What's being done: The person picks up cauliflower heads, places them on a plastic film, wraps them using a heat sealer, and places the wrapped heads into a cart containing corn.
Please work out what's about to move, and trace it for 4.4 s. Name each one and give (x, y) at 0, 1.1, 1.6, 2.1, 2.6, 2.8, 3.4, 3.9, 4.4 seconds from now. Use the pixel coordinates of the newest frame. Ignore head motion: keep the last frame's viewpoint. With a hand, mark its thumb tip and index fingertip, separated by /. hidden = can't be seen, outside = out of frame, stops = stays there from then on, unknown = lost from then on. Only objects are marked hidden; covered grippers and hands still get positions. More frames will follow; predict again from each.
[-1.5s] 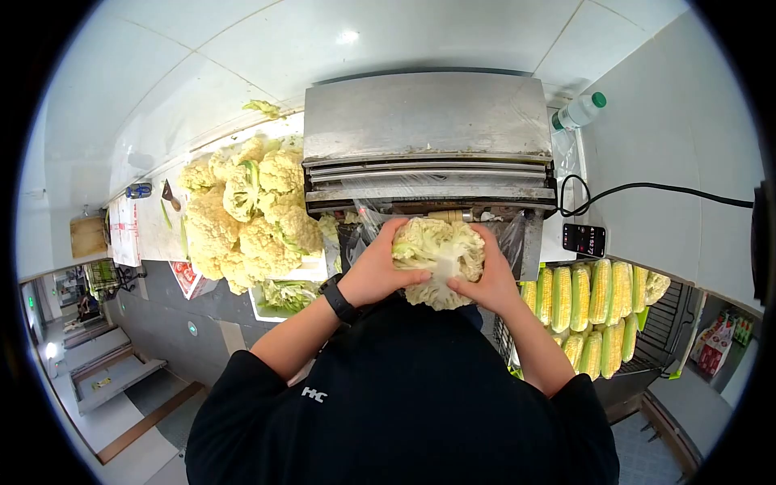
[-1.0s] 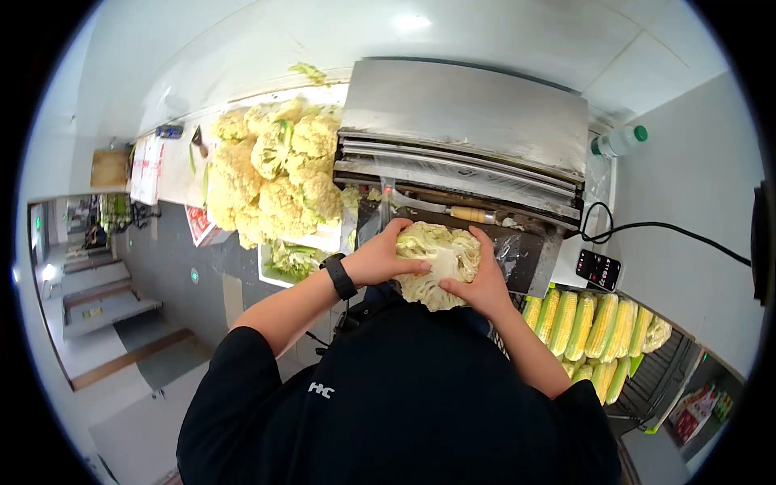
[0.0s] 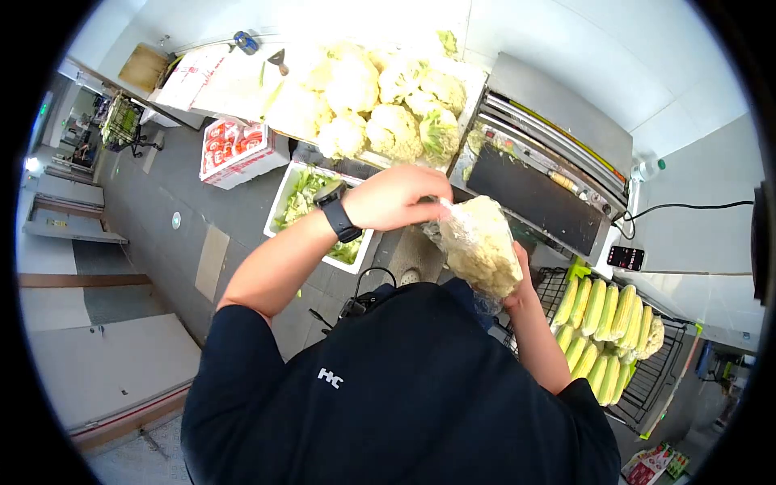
cauliflower head: (481, 246) (491, 245) (482, 240) (481, 252) (488, 248) (484, 244) (480, 229) (442, 165) (448, 146)
clear plastic film sheet: (473, 249) (491, 251) (485, 239) (481, 251) (485, 256) (479, 255) (477, 245) (454, 204) (472, 174)
left hand: (450, 215)/(450, 199) (503, 188)/(492, 188) (505, 167)/(494, 169) (490, 185)/(498, 182) (490, 189)/(483, 187) (483, 171)/(481, 193) (472, 168)/(470, 150) (387, 133)/(443, 122) (383, 128)/(436, 106)
right hand: (506, 239)/(480, 235) (519, 224)/(486, 202) (515, 216)/(474, 192) (515, 223)/(478, 203) (507, 224)/(478, 203) (505, 224)/(470, 208) (517, 219)/(455, 212) (565, 216)/(519, 193) (561, 217)/(550, 218)

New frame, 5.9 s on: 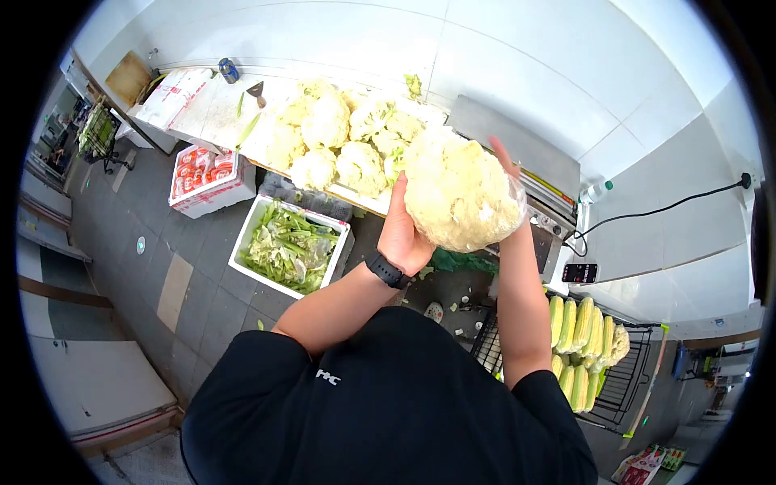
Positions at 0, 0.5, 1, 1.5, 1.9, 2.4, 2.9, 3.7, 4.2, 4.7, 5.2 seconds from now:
cauliflower head: (462, 190) (465, 197) (472, 200) (438, 205) (432, 202) (433, 234) (451, 239) (541, 222) (551, 223) (567, 314) (569, 381)
clear plastic film sheet: (467, 193) (465, 197) (472, 197) (438, 205) (432, 202) (433, 234) (451, 239) (541, 222) (551, 223) (567, 314) (569, 381)
left hand: (401, 170)/(438, 163) (403, 186)/(421, 176) (411, 187)/(431, 166) (388, 164)/(421, 161) (374, 162)/(422, 161) (400, 206)/(434, 207) (420, 202)/(445, 202) (552, 227)/(564, 195) (569, 266)/(580, 249) (573, 285)/(591, 273) (565, 352)/(569, 360)
right hand: (503, 161)/(488, 146) (516, 216)/(512, 191) (523, 219)/(501, 196) (500, 222)/(476, 208) (508, 203)/(472, 189) (470, 235)/(448, 221) (482, 252)/(462, 229) (525, 243)/(530, 217) (550, 253)/(551, 235) (560, 343)/(562, 318) (560, 417)/(577, 401)

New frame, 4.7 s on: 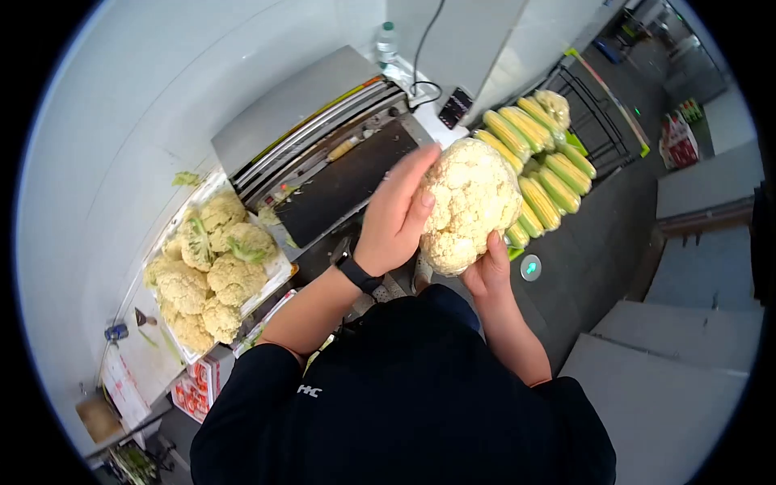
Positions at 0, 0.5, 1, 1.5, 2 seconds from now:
cauliflower head: (468, 204) (546, 231) (597, 226) (612, 162) (585, 141)
clear plastic film sheet: (468, 204) (546, 231) (597, 226) (612, 162) (585, 141)
left hand: (434, 191)/(438, 154) (510, 223)/(525, 211) (585, 220)/(572, 206) (607, 138)/(594, 136) (576, 122)/(568, 124)
right hand: (495, 228)/(475, 193) (573, 272)/(575, 227) (617, 236)/(608, 223) (626, 176)/(622, 171) (597, 145)/(594, 148)

